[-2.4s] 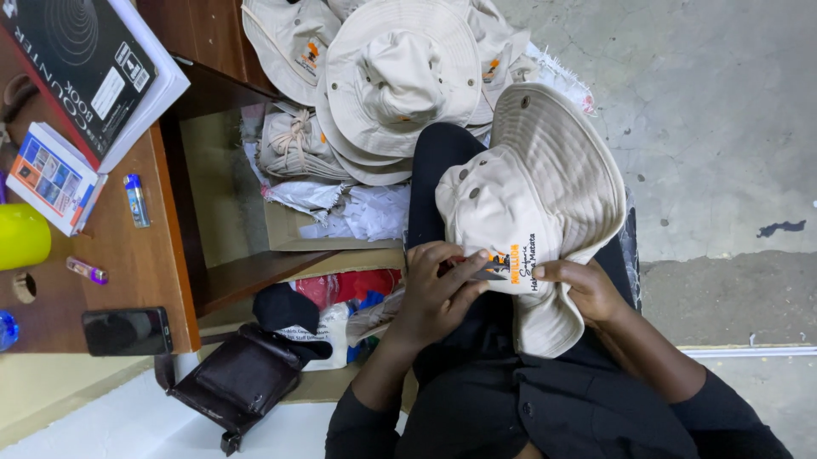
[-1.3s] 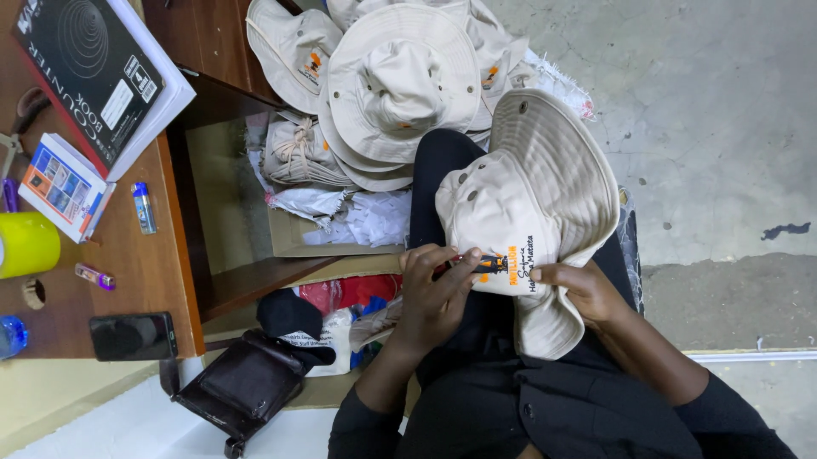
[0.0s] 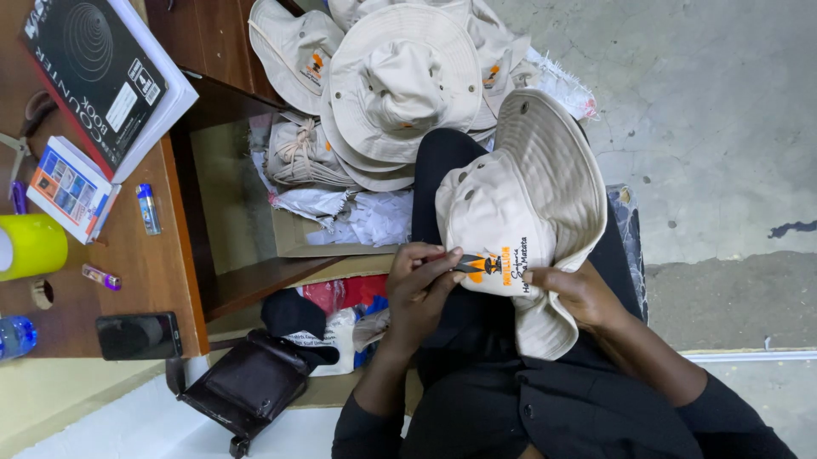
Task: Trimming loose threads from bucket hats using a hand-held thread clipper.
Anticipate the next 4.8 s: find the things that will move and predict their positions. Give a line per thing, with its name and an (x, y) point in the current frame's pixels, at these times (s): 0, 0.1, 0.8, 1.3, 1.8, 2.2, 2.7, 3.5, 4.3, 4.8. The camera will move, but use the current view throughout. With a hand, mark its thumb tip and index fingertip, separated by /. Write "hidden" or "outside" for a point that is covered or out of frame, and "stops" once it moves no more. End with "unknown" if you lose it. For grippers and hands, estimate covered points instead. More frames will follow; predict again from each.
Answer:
beige bucket hat with orange logo: (523, 219) (525, 221) (525, 220) (528, 218) (536, 216) (542, 215) (541, 216) (538, 215) (536, 216) (553, 231)
small black thread clipper: (462, 264) (466, 263) (471, 260) (474, 256) (477, 269) (484, 274) (483, 275) (487, 271) (487, 269) (481, 271)
left hand: (463, 272)/(458, 251) (464, 270)/(462, 251) (469, 266)/(469, 245) (472, 261)/(472, 240) (481, 280)/(480, 253) (490, 285)/(487, 260) (486, 283)/(490, 260) (491, 282)/(495, 258) (481, 280)/(494, 265) (495, 357)/(524, 313)
right hand: (524, 280)/(513, 258) (518, 280)/(509, 258) (519, 281)/(510, 258) (524, 282)/(514, 258) (527, 272)/(516, 246) (534, 276)/(525, 252) (545, 278)/(538, 252) (522, 270)/(515, 243) (527, 282)/(518, 258) (568, 281)/(552, 247)

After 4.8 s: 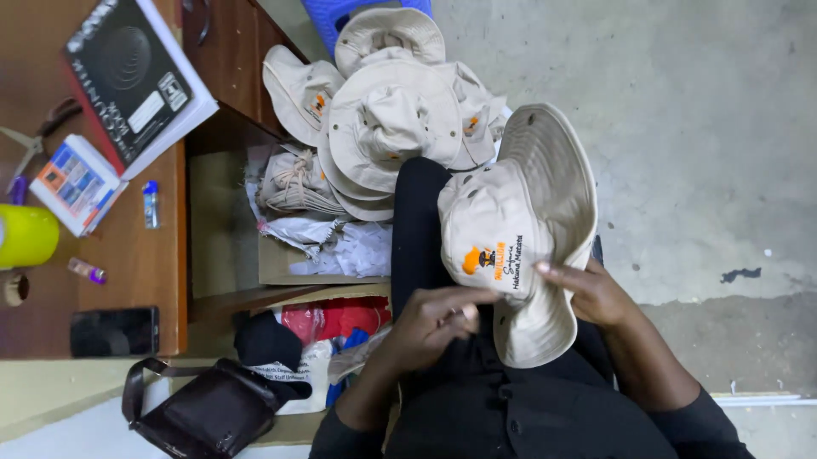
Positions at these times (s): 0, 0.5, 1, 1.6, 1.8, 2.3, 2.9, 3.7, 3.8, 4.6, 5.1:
beige bucket hat with orange logo: (521, 232) (502, 247) (503, 243) (485, 272) (486, 272) stops
small black thread clipper: (459, 263) (452, 262) (445, 261) (464, 304) (465, 303) (471, 302) (475, 297) stops
left hand: (470, 316)/(495, 289) (501, 381)/(534, 359) (462, 279)/(451, 231) (468, 315)/(468, 291) (467, 312)/(471, 289) (471, 309)/(478, 294) (478, 303)/(482, 286) stops
right hand: (534, 274)/(520, 248) (529, 244)/(504, 248) (520, 255)/(507, 234) (492, 297)/(483, 278) (490, 295)/(483, 270) (494, 294)/(488, 271) (492, 297)/(488, 274) stops

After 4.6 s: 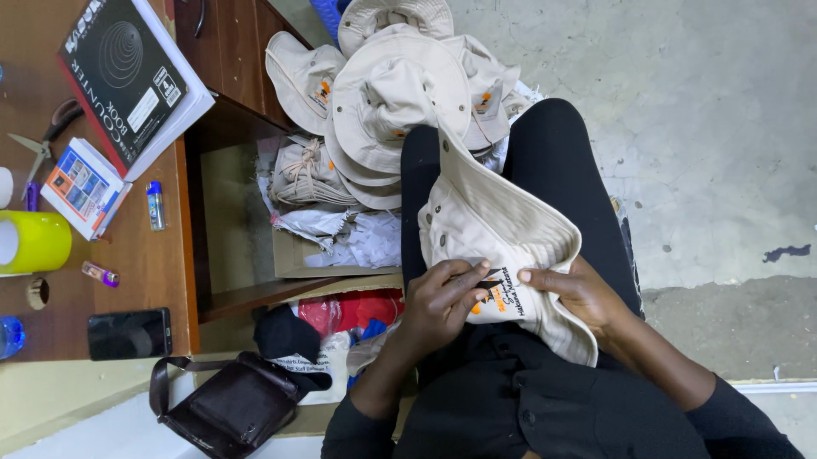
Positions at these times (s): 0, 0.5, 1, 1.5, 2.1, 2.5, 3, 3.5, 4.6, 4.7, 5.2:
beige bucket hat with orange logo: (507, 251) (506, 250) (505, 250) (505, 250) (509, 233) (513, 233) (513, 233) (513, 232) (510, 235) (513, 233) (539, 213)
small black thread clipper: (484, 280) (485, 279) (487, 282) (483, 279) (497, 290) (502, 289) (502, 287) (504, 286) (497, 282) (499, 282) hidden
left hand: (484, 289)/(490, 263) (488, 289)/(494, 261) (490, 290)/(495, 266) (487, 288)/(487, 262) (503, 299)/(502, 274) (507, 297)/(505, 269) (506, 294)/(510, 267) (513, 294)/(515, 269) (505, 284)/(511, 272) (509, 287)/(513, 267) (506, 361)/(543, 359)
right hand: (511, 281)/(508, 258) (510, 281)/(505, 258) (509, 280)/(504, 256) (510, 280)/(505, 254) (519, 271)/(518, 237) (520, 267)/(517, 233) (521, 265)/(518, 234) (521, 268)/(518, 236) (522, 266)/(517, 235) (523, 264)/(517, 238) (569, 254)/(564, 236)

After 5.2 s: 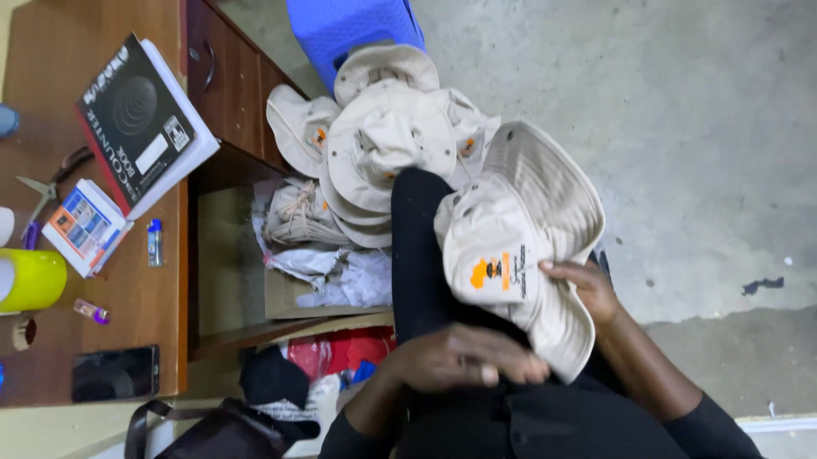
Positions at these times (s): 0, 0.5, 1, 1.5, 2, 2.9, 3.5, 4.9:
beige bucket hat with orange logo: (523, 246) (517, 242) (516, 244) (527, 213) (400, 198) (462, 205) (461, 199) (472, 192)
small black thread clipper: hidden hidden hidden hidden (307, 214) (452, 217) (429, 225) (429, 196)
white embroidery backing piece: hidden hidden hidden hidden hidden (473, 234) (472, 221) (467, 207)
left hand: (494, 378)/(529, 377) (508, 322)/(529, 303) (398, 226)/(400, 212) (395, 188)/(396, 167) (327, 197)/(329, 198) (457, 230)/(451, 209) (449, 216)/(448, 217) (454, 190)/(448, 199)
right hand: (553, 284)/(547, 267) (544, 278)/(533, 270) (529, 270)/(528, 252) (552, 232)/(543, 213) (442, 251)/(431, 221) (474, 281)/(453, 255) (482, 201)/(478, 199) (481, 185)/(477, 190)

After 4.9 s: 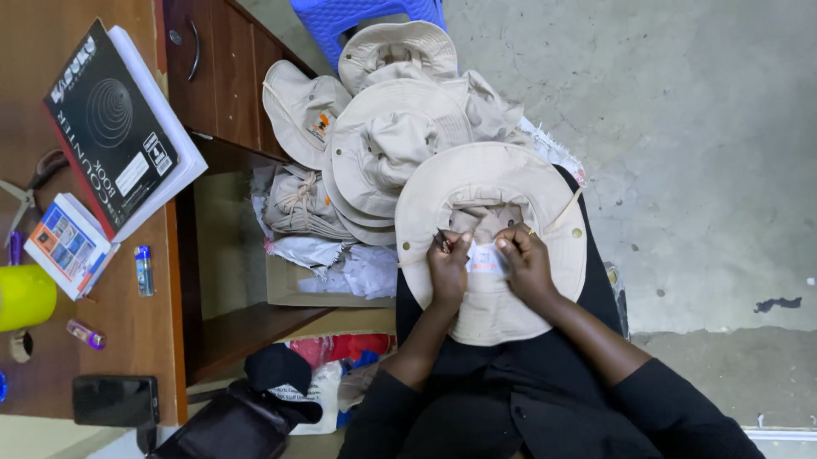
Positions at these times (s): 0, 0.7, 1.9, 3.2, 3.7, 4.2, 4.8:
beige bucket hat with orange logo: (490, 242) (488, 239) (503, 224) (475, 217) (415, 223) (408, 240) (410, 248)
small black thread clipper: (442, 241) (475, 242) hidden hidden (458, 259) (386, 266) (333, 271)
white embroidery backing piece: (484, 259) (486, 266) (489, 264) (497, 263) (480, 304) (351, 279) (359, 275)
left hand: (470, 236)/(463, 247) (496, 252)/(488, 243) (499, 244)/(497, 243) (501, 237)/(502, 230) (471, 254)/(477, 235) (343, 265)/(344, 268) (340, 264)/(339, 264)
right hand: (501, 236)/(496, 241) (498, 238)/(496, 240) (505, 251)/(509, 255) (500, 280)/(501, 279) (476, 249)/(472, 266) (454, 320)/(438, 272) (478, 279)/(466, 263)

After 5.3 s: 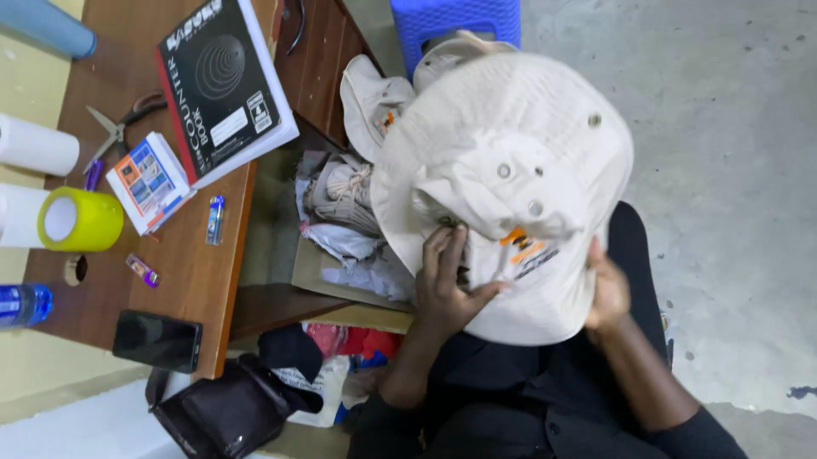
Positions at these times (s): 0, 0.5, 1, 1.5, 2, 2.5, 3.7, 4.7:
beige bucket hat with orange logo: (504, 198) (566, 252) (399, 350) (440, 320) stops
beige bucket hat with orange logo: (466, 155) (466, 155) (466, 155) (467, 154) (495, 127) (601, 285) (564, 256) (573, 268)
small black thread clipper: (457, 261) hidden hidden hidden hidden hidden (520, 283) (528, 285)
left hand: (508, 284)/(461, 225) (474, 279)/(472, 294) (336, 370)/(337, 374) (461, 179)/(465, 174) (465, 201)/(456, 203) (543, 287)/(538, 282) (519, 297)/(519, 268) (526, 294)/(524, 267)
right hand: (587, 235)/(551, 232) (550, 254)/(534, 249) (567, 247)/(558, 247) (559, 251)/(550, 251) (592, 226)/(575, 227) (608, 294)/(609, 274) (604, 257)/(564, 257) (609, 277)/(579, 262)

